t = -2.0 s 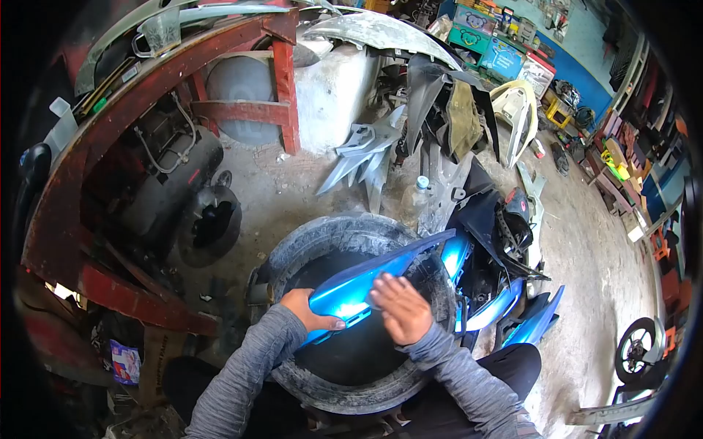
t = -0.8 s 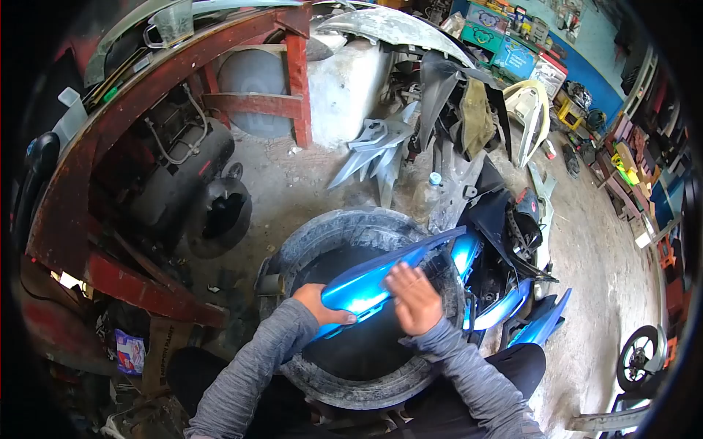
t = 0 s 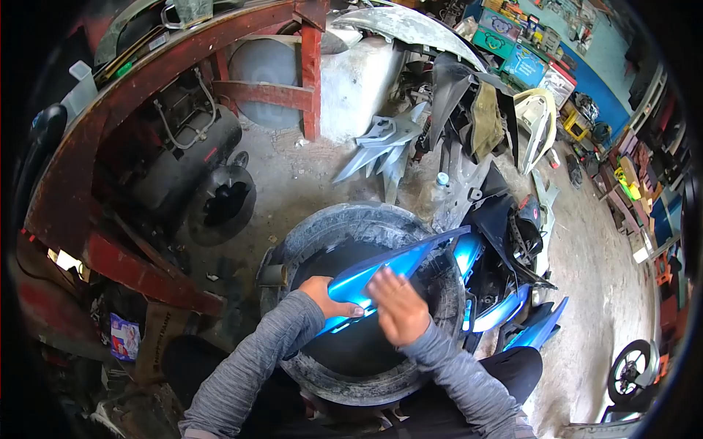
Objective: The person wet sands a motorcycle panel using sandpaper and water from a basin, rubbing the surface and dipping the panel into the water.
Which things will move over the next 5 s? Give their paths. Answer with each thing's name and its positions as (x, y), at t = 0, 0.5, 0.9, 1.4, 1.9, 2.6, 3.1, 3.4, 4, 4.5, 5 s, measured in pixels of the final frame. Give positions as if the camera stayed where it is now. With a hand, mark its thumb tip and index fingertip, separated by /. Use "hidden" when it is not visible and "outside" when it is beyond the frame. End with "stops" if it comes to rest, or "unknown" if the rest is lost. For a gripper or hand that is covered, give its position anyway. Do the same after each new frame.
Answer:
blue motorcycle side panel: (367, 280) (369, 279) (369, 277) (371, 277) (368, 277) (369, 278) (364, 278) (369, 294) (358, 295) (364, 290) (361, 289)
left hand: (362, 314)/(343, 294) (360, 313)/(339, 291) (358, 312)/(339, 288) (357, 313)/(338, 286) (355, 312)/(336, 287) (357, 312)/(339, 292) (362, 318)/(347, 296) (345, 326)/(347, 295) (343, 323)/(343, 288) (346, 310)/(344, 281) (341, 309)/(338, 282)
right hand: (385, 306)/(372, 284) (403, 291)/(395, 267) (397, 302)/(386, 278) (420, 269)/(414, 246) (402, 296)/(390, 274) (403, 294)/(393, 270) (373, 311)/(365, 288) unknown

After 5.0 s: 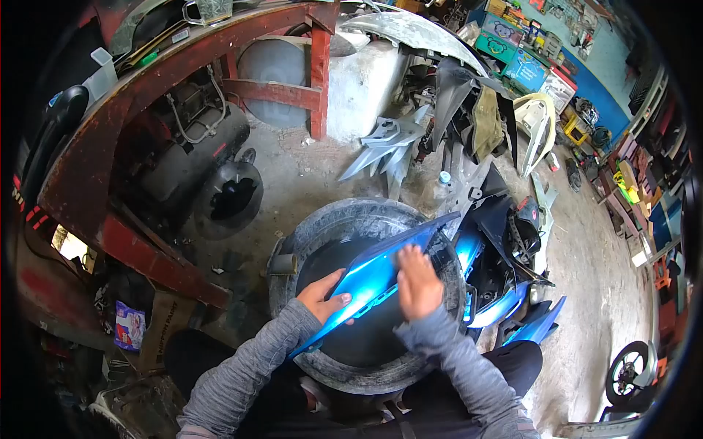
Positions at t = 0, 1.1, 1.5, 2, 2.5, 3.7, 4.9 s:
right hand: (403, 272)/(403, 251) (394, 269)/(391, 247) (380, 297)/(371, 276) (393, 273)/(389, 245) (391, 290)/(382, 269) (386, 292)/(375, 271) (375, 285)/(365, 261)

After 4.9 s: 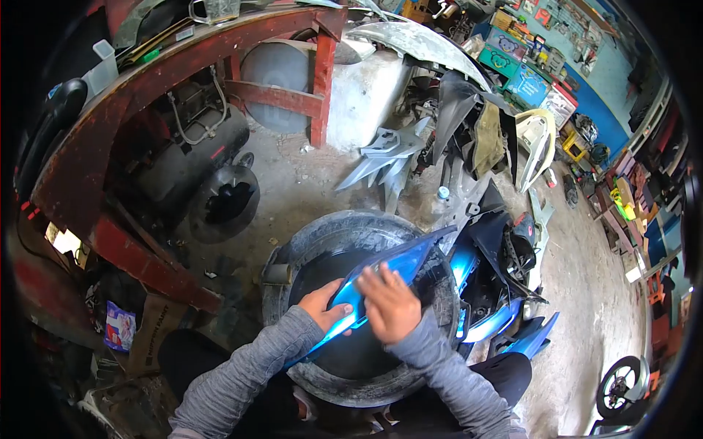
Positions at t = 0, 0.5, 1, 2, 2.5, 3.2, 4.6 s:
blue motorcycle side panel: (358, 288) (365, 286) (368, 274) (365, 290) (360, 295) (367, 282) (371, 282)
left hand: (351, 307)/(347, 282) (353, 308)/(349, 291) (353, 308)/(348, 289) (358, 315)/(355, 296) (360, 322)/(357, 281) (352, 318)/(354, 279) (351, 312)/(347, 276)
right hand: (371, 302)/(362, 277) (387, 287)/(379, 266) (372, 308)/(361, 289) (389, 298)/(379, 278) (375, 297)/(363, 272) (365, 318)/(351, 291) (411, 286)/(402, 267)

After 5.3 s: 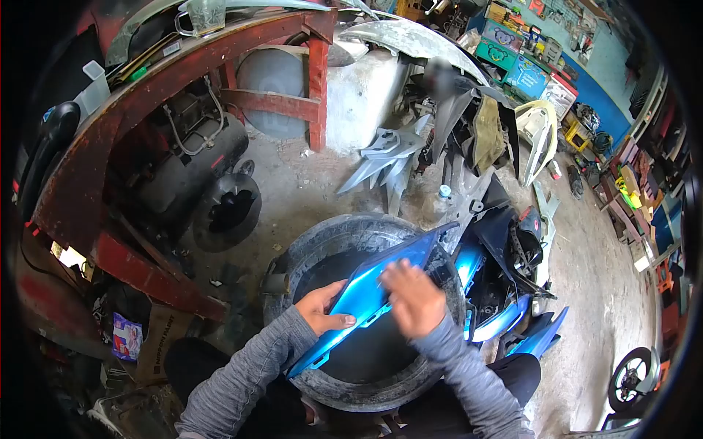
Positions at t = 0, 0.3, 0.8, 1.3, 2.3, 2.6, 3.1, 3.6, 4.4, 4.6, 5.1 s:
blue motorcycle side panel: (367, 289) (370, 288) (368, 288) (365, 287) (369, 305) (370, 302) (371, 297) (366, 297) (371, 294) (368, 286) (364, 293)
left hand: (357, 321)/(354, 283) (355, 323)/(352, 280) (357, 318)/(356, 278) (363, 321)/(363, 285) (351, 351)/(369, 299) (352, 348)/(373, 300) (353, 346)/(374, 294) (354, 339)/(372, 290) stops
right hand: (400, 293)/(388, 273) (408, 276)/(400, 259) (395, 300)/(384, 278) (372, 317)/(356, 294) (396, 318)/(383, 292) (395, 307)/(383, 281) (387, 304)/(374, 277) (384, 301)/(373, 272) (401, 294)/(390, 268) (384, 316)/(369, 292) (386, 297)/(368, 271)

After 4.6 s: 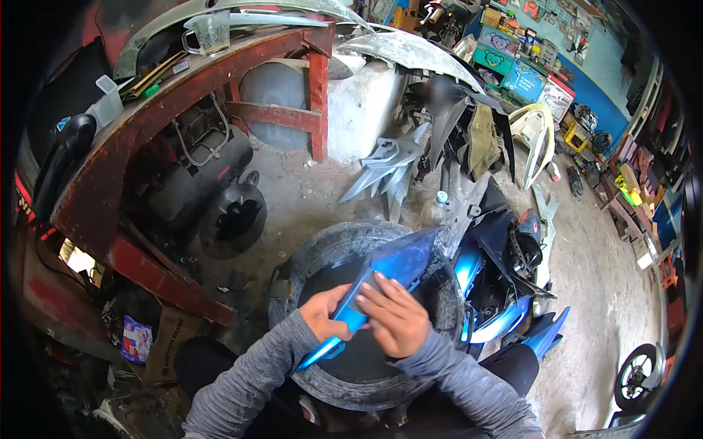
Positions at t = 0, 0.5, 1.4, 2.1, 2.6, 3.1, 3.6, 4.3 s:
small gray sandpaper piece: (368, 283) hidden hidden hidden (398, 276) (421, 260) (415, 268) (412, 261)
right hand: (382, 313)/(367, 291) (383, 296)/(367, 272) (388, 309)/(373, 284) (396, 313)/(379, 292) (409, 291)/(399, 277) (432, 271)/(425, 259) (425, 277)/(418, 261) (421, 275)/(416, 260)

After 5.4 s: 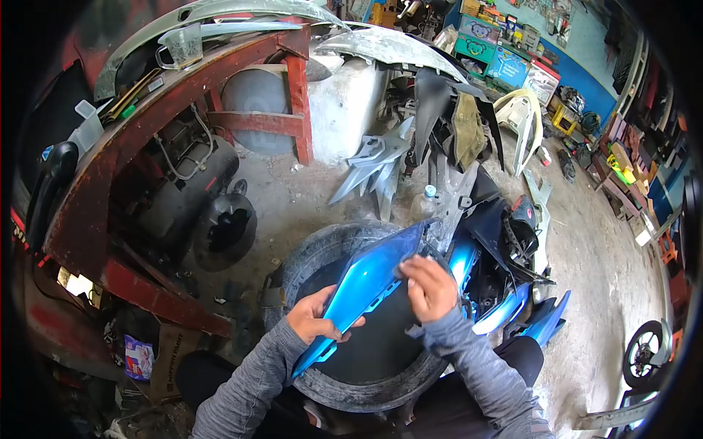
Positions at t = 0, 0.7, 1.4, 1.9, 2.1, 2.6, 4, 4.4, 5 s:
small gray sandpaper piece: (402, 271) (392, 271) (385, 285) (380, 282) (388, 280) (373, 294) (373, 281) (365, 289) (352, 285)
right hand: (411, 279)/(404, 263) (406, 278)/(398, 263) (404, 290)/(394, 275) (395, 295)/(384, 277) (401, 294)/(390, 275) (385, 314)/(371, 295) (386, 297)/(376, 280) (373, 316)/(359, 298) (366, 316)/(349, 293)

